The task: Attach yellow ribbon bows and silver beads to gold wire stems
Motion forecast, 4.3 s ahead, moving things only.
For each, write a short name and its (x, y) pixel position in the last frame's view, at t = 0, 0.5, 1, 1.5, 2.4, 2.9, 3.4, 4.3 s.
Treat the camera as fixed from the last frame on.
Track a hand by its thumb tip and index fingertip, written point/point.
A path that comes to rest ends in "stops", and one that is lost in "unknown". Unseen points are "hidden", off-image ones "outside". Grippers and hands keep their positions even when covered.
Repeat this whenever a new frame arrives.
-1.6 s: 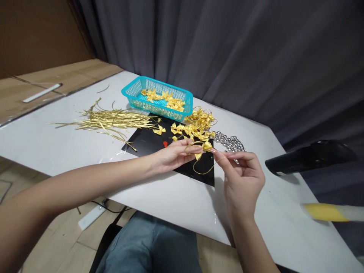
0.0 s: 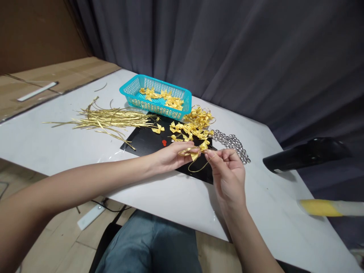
left hand: (197, 149)/(193, 146) (199, 149)/(191, 146) (204, 150)/(190, 150) (206, 152)/(186, 153) (200, 153)/(186, 160) (196, 154)/(186, 162) (198, 155)/(187, 163) (200, 147)/(183, 147)
right hand: (209, 152)/(224, 159) (208, 152)/(219, 157) (211, 155)/(218, 153) (197, 161)/(202, 158) (207, 159)/(205, 158) (206, 158)/(205, 157) (200, 160)/(200, 159) (197, 165)/(194, 165)

